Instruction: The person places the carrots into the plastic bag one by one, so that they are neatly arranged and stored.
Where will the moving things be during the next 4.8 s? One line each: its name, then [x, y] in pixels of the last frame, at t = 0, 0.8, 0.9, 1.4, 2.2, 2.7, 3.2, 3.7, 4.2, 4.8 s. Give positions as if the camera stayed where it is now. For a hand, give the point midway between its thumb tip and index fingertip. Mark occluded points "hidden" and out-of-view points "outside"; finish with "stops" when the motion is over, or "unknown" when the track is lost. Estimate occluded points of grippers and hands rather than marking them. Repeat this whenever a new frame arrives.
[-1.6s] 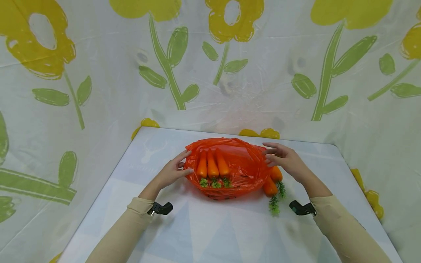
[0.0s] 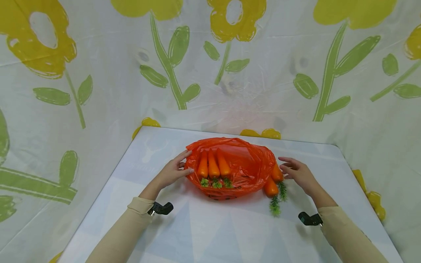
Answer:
orange carrot with green leaves: [277, 174] [276, 173] [276, 173] [280, 173] [285, 173] [285, 173] [286, 173] [286, 172] [289, 168] [290, 165]
right hand: [279, 162] [273, 171] [272, 171] [278, 173] [284, 175] [284, 175] [284, 174] [285, 174] [287, 170] [289, 167]

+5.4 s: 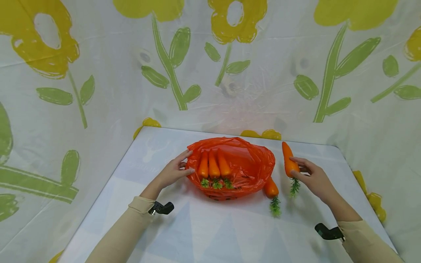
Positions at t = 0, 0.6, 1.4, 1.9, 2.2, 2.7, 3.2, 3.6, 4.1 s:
orange carrot with green leaves: [289, 161] [287, 158] [278, 158] [269, 159] [262, 160] [252, 162] [243, 164] [238, 163] [235, 163]
right hand: [289, 164] [288, 161] [279, 162] [269, 163] [263, 165] [253, 168] [241, 168] [237, 163] [233, 160]

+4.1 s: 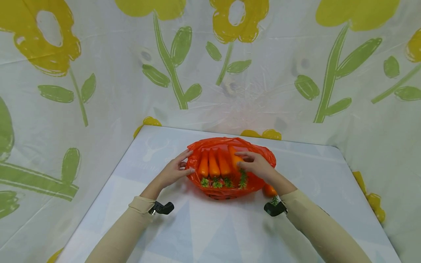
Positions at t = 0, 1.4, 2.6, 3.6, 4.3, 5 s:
right hand: [234, 159] [231, 164] [230, 169] [233, 167] [244, 162] [258, 154]

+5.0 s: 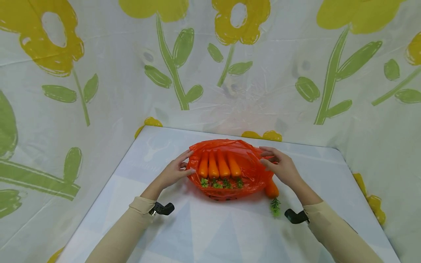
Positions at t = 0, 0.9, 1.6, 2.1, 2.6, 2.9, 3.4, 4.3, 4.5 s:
orange carrot with green leaves: [271, 188] [271, 188] [271, 188] [271, 188] [271, 188] [277, 186] [286, 183] stops
right hand: [259, 155] [279, 158] [278, 174] [271, 185] [270, 186] [275, 185] [285, 185] stops

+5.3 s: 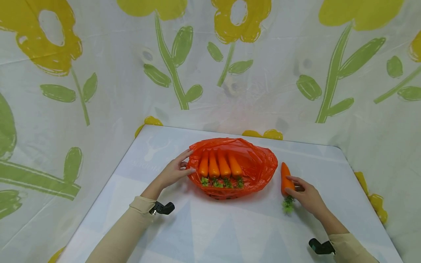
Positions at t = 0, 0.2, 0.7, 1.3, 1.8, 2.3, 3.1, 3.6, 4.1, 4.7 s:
orange carrot with green leaves: [286, 181] [286, 180] [288, 177] [289, 171] [289, 165] [285, 163] [276, 164] [270, 166] [260, 169] [251, 167]
right hand: [285, 184] [285, 183] [286, 180] [288, 174] [288, 169] [286, 167] [276, 170] [270, 173] [261, 174] [250, 171]

